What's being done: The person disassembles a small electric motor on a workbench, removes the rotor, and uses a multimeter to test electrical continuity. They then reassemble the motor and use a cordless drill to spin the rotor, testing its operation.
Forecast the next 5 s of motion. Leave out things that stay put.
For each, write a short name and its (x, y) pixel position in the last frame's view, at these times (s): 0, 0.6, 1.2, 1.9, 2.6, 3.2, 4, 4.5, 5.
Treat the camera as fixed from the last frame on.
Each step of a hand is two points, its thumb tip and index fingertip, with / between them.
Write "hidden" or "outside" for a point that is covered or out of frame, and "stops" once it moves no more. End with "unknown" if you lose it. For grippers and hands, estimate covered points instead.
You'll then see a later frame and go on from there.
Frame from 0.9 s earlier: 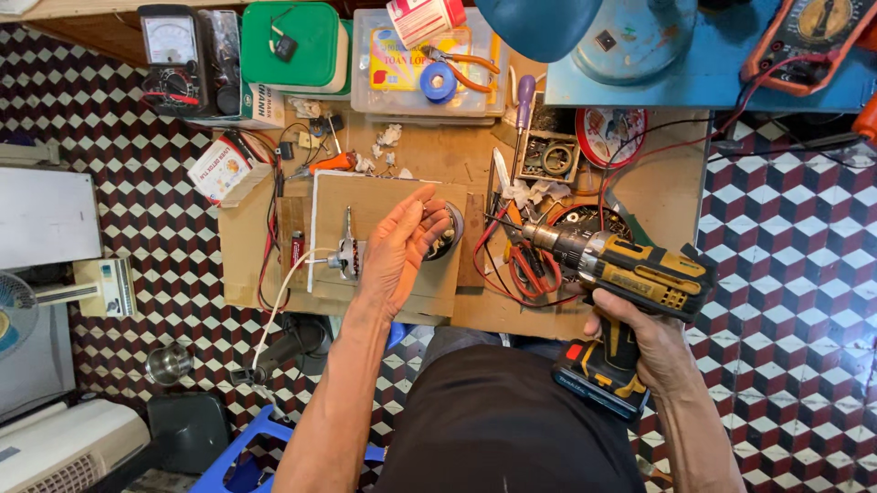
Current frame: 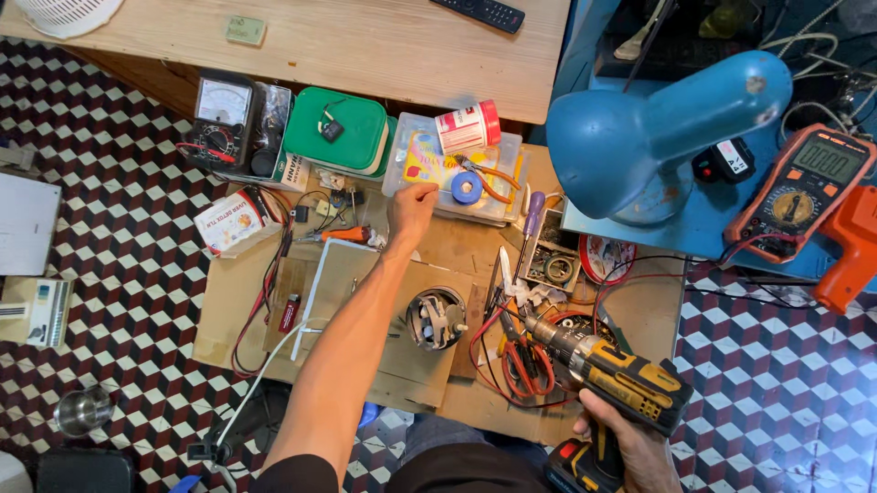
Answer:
yellow and black cordless drill: (619, 379) (634, 400) (708, 445) (651, 391) (667, 374) (654, 377) stops
small electric motor with white cord: (355, 337) (355, 337) (355, 337) (355, 337) (355, 337) (355, 337) (332, 345) (327, 342) (307, 377)
left hand: (434, 190)/(433, 186) (425, 179)/(424, 170) (379, 244)/(388, 238) (386, 367)/(394, 361) (430, 405)/(434, 391) (398, 390)/(409, 386) (345, 338)/(330, 335) (359, 333)/(336, 333) (318, 372)/(332, 349)
right hand: (589, 396)/(590, 378) (595, 397)/(599, 380) (691, 433)/(681, 420) (620, 404)/(623, 410) (621, 363)/(634, 367) (560, 390)/(578, 371) (490, 460)/(507, 436) (491, 454)/(508, 431) (404, 429)/(421, 398)

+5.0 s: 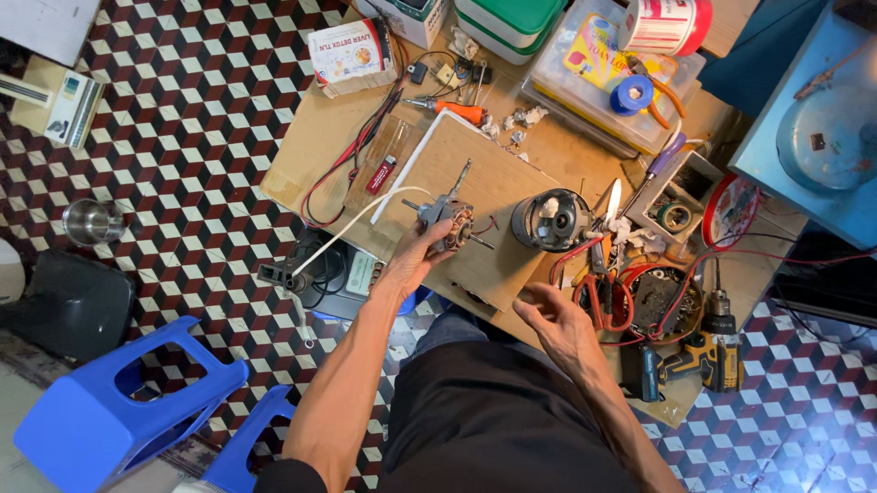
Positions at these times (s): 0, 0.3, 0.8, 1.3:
small electric motor with white cord: (447, 222) (444, 244) (440, 258) (440, 264)
left hand: (444, 225)/(446, 214) (438, 251)/(444, 232) (420, 248)/(439, 240) (428, 256)/(444, 242)
right hand: (523, 306)/(532, 287) (474, 261)/(498, 230) (451, 261)/(473, 235) (457, 262)/(467, 242)

